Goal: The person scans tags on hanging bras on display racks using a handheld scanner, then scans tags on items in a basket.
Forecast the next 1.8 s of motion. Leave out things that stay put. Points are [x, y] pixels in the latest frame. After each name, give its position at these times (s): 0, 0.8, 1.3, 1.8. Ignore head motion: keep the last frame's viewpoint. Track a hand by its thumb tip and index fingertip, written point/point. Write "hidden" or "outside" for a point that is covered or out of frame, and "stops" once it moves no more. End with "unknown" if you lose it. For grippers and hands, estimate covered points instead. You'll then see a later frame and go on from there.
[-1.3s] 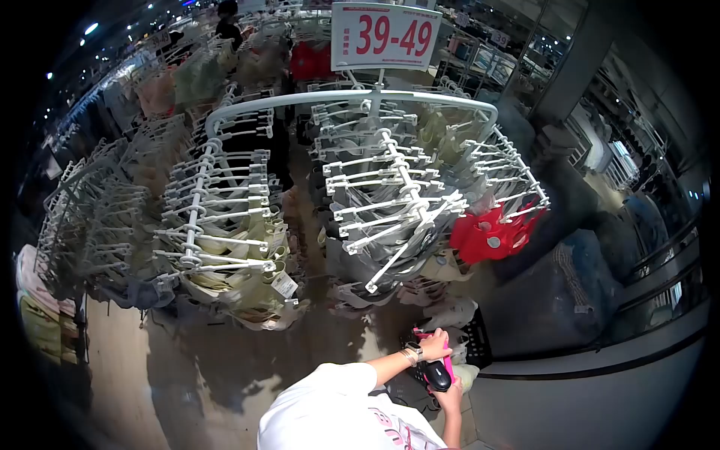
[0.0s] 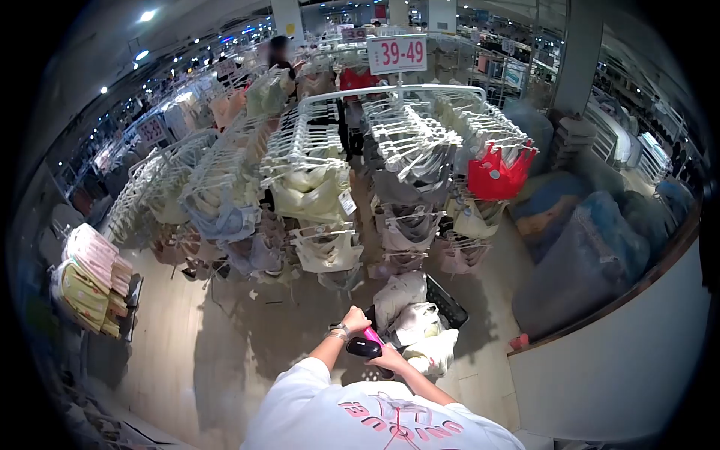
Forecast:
black shopping basket with pink handle, filled with white bags: [416, 323] [350, 366] [358, 375] [363, 381]
left hand: [370, 324]/[362, 323] [344, 406]/[335, 409] [349, 416]/[342, 425] [362, 428]/[361, 436]
right hand: [368, 364]/[371, 354] [367, 424]/[367, 415] [370, 432]/[368, 420] [392, 436]/[385, 431]

